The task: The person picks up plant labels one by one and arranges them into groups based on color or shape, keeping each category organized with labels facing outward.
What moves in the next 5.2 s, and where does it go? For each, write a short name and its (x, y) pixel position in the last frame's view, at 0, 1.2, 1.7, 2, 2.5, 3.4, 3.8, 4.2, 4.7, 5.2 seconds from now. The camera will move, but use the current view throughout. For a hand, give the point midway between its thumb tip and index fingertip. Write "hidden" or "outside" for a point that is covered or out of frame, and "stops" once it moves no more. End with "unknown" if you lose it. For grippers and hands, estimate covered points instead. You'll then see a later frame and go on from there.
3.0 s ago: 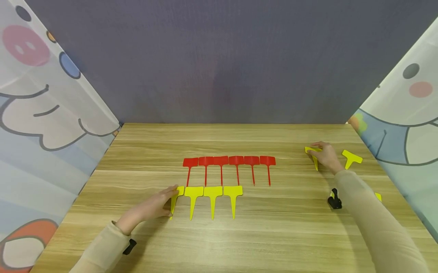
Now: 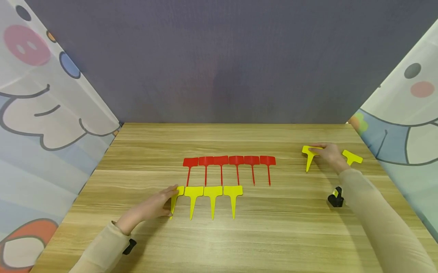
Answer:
yellow T-shaped plant label: (311, 155) (290, 158) (280, 164) (274, 168) (265, 175) (257, 186) (255, 190) (254, 192) (253, 194) (253, 195)
right hand: (313, 147) (291, 150) (279, 156) (273, 160) (263, 168) (255, 180) (253, 184) (252, 186) (251, 188) (250, 190)

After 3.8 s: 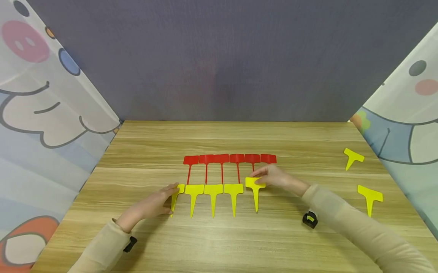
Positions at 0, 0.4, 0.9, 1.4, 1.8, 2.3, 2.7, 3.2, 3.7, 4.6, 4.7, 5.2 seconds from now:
right hand: (254, 182) (253, 185) (251, 187) (250, 189) (249, 190) (249, 191) (251, 190) (262, 188) (274, 183) (308, 176) (313, 176) (340, 177)

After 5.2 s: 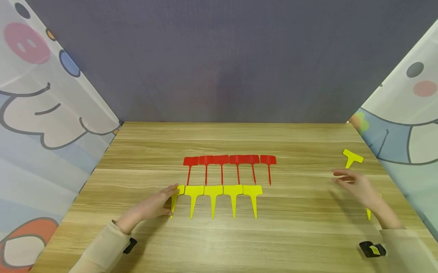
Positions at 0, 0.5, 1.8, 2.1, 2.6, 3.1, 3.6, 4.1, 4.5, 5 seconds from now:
yellow T-shaped plant label: (369, 212) (369, 212) (369, 212) (369, 200) (370, 200) (368, 199) (367, 199) (367, 199) (364, 196) (355, 191)
right hand: (339, 177) (358, 178) (371, 188) (371, 191) (369, 193) (369, 193) (369, 193) (367, 193) (363, 190) (358, 185)

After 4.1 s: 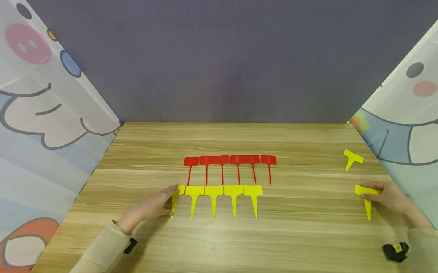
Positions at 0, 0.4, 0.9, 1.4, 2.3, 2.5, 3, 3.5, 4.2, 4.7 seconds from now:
yellow T-shaped plant label: (368, 199) (365, 196) (356, 191) (344, 188) (313, 184) (308, 184) (297, 186) (290, 189) (282, 194) (279, 195)
right hand: (368, 193) (363, 190) (358, 185) (346, 181) (315, 177) (309, 177) (298, 179) (290, 181) (281, 187) (277, 189)

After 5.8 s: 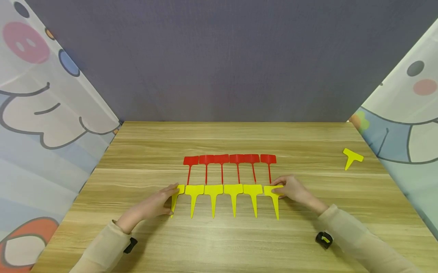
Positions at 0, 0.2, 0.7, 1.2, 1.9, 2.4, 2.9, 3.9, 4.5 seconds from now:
right hand: (273, 192) (274, 193) (274, 194) (276, 195) (284, 185) (295, 176) (309, 171) (336, 160) (350, 154)

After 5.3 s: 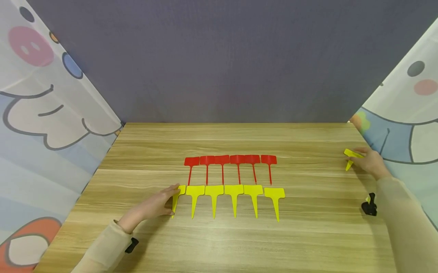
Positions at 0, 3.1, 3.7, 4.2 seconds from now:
yellow T-shaped plant label: (352, 158) hidden (335, 159) (324, 163)

